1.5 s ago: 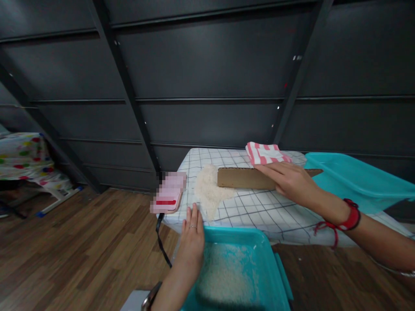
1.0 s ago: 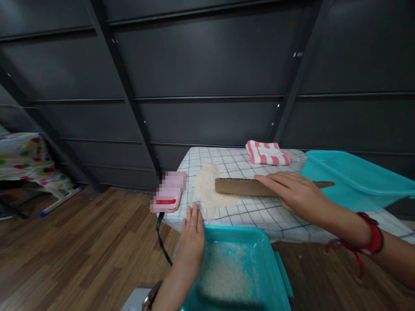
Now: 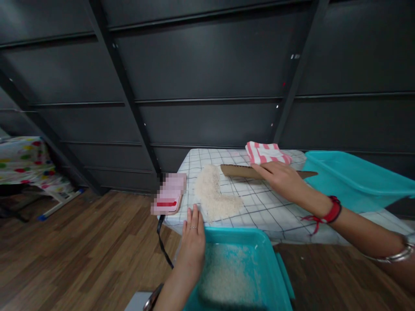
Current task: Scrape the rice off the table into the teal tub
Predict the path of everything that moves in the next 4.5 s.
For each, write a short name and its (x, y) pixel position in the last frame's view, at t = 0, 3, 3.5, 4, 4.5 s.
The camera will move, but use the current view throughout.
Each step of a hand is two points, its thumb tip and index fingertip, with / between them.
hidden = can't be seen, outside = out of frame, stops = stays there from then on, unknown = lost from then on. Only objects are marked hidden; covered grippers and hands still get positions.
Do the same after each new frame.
brown cardboard strip: (263, 173) (303, 217) (303, 235) (286, 214) (282, 190)
right hand: (269, 170)/(253, 167) (319, 229)/(292, 218) (330, 249)/(288, 234) (298, 221)/(272, 216) (292, 192)/(270, 184)

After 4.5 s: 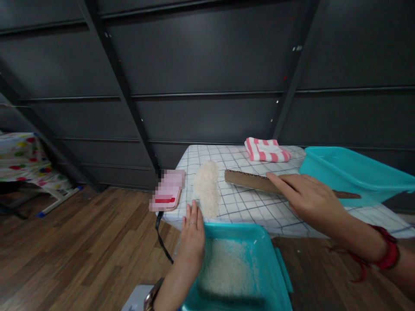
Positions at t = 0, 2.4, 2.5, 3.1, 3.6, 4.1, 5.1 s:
brown cardboard strip: (282, 186) hidden (300, 226) (254, 162) (264, 167) (252, 165) (264, 180)

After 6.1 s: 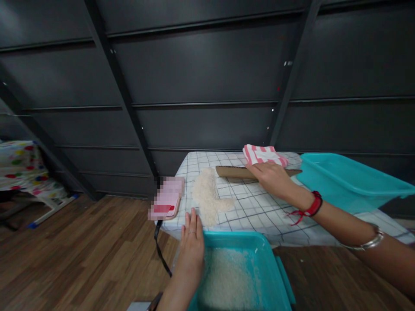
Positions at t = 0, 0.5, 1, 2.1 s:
brown cardboard strip: (255, 173) (262, 167) (266, 182) (258, 177)
right hand: (262, 170)/(248, 169) (268, 166)/(254, 162) (277, 179)/(256, 176) (265, 175)/(252, 174)

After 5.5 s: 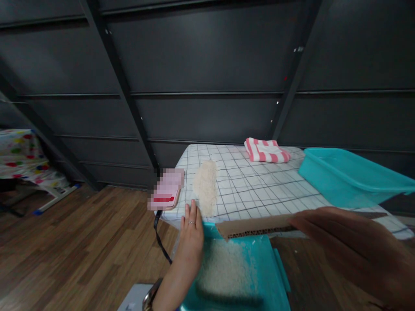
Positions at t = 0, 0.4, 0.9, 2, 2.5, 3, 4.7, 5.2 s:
brown cardboard strip: (288, 214) (282, 206) (270, 168) (236, 164) (247, 169) (263, 170) (305, 204) (309, 235)

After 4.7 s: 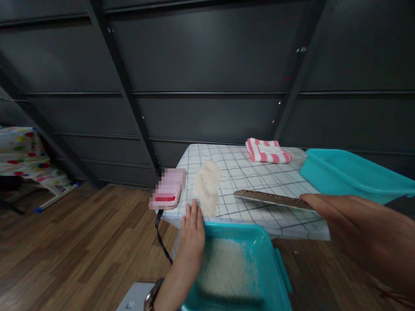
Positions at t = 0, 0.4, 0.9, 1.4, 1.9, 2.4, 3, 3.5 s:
brown cardboard strip: (308, 205) (312, 236) (301, 224) (292, 214) (265, 164) (265, 169) (253, 169) (258, 172)
right hand: (331, 217)/(297, 208) (347, 265)/(322, 253) unknown

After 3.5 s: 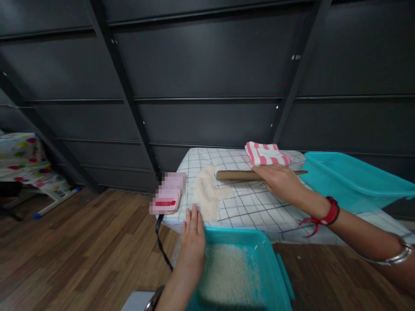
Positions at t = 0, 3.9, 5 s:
brown cardboard strip: (257, 175) (298, 231) (235, 163)
right hand: (268, 174)/(251, 172) (315, 249)/(292, 243) (241, 161)/(232, 160)

